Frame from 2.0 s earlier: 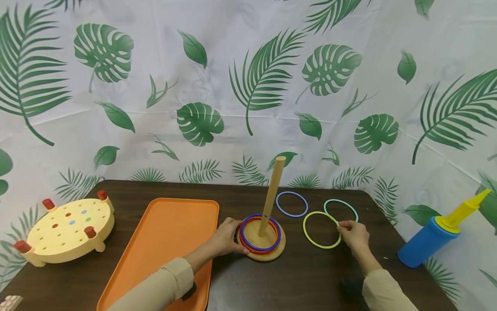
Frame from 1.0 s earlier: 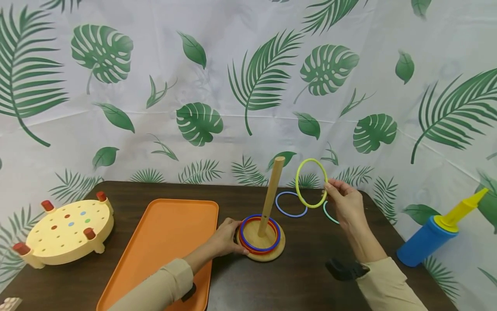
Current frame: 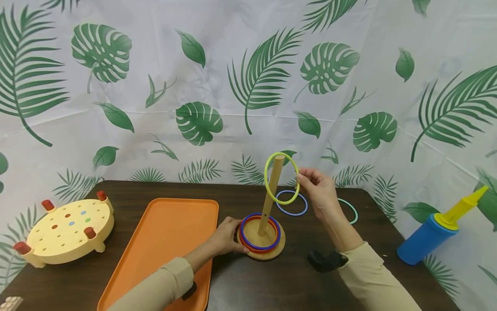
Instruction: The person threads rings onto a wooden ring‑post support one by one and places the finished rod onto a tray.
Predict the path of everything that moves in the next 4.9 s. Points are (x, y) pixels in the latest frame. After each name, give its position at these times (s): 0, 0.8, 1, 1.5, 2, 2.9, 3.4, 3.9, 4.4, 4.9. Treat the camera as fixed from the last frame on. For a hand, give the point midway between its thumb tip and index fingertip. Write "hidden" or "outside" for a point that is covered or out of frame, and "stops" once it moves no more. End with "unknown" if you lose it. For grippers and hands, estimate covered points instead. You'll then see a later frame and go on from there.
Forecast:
yellow ring: (282, 178) (265, 215) (263, 221) (262, 226) (261, 228) stops
right hand: (299, 174) (283, 207) (281, 211) (278, 216) (277, 218) (278, 218) (299, 208) (312, 206) stops

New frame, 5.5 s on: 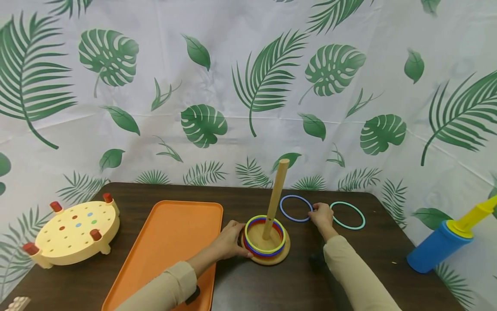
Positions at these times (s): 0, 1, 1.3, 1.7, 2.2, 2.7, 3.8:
light blue ring: (297, 208) (299, 213) (303, 202) (308, 186) (306, 169) (290, 173) (267, 228)
right hand: (315, 210) (318, 211) (320, 203) (323, 189) (317, 172) (305, 170) (283, 216)

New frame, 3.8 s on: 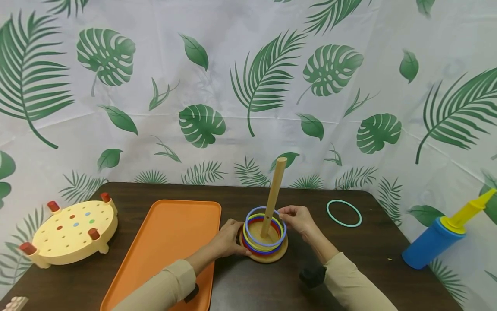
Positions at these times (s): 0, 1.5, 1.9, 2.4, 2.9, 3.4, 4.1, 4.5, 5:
right hand: (282, 214) (278, 218) (283, 215) (316, 207) (353, 216) (366, 220) stops

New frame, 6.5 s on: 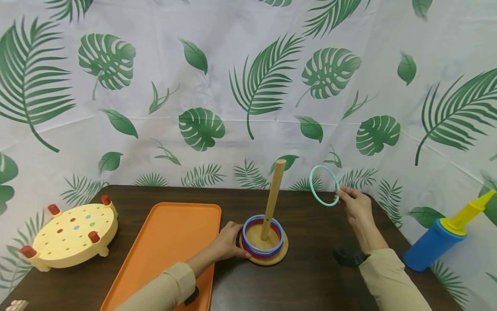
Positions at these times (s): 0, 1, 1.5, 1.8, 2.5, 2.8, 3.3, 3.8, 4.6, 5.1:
mint green ring: (325, 186) (299, 174) (285, 181) (277, 194) (265, 225) (264, 229) (264, 232) stops
left hand: (250, 241) (250, 243) (250, 242) (250, 242) (250, 242) (251, 242) (251, 242) (251, 242) (249, 241) (229, 230)
right hand: (340, 189) (313, 170) (300, 174) (292, 185) (281, 213) (279, 215) (279, 218) (279, 219) (281, 209) (270, 211)

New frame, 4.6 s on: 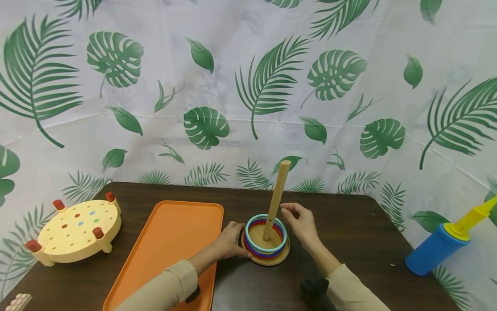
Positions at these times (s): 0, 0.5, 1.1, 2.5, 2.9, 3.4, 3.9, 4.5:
yellow ring: (266, 236) (266, 236) (266, 236) (273, 236) (273, 232) (271, 228) (273, 226) (272, 224)
light blue ring: (266, 234) (266, 234) (266, 234) (274, 234) (273, 231) (272, 227) stops
mint green ring: (266, 232) (266, 232) (266, 232) (273, 232) (273, 228) (273, 225) stops
wooden ring post with round base: (271, 222) (270, 222) (270, 222) (280, 220) (280, 216) (277, 213) stops
orange tray: (171, 255) (171, 255) (171, 255) (182, 255) (212, 252) (252, 245) (267, 242) (268, 242)
left hand: (251, 240) (232, 228) (170, 224) (148, 240) (177, 239) (218, 232) (232, 228) (234, 228)
right hand: (284, 208) (273, 210) (271, 209) (282, 206) (282, 202) (281, 199) stops

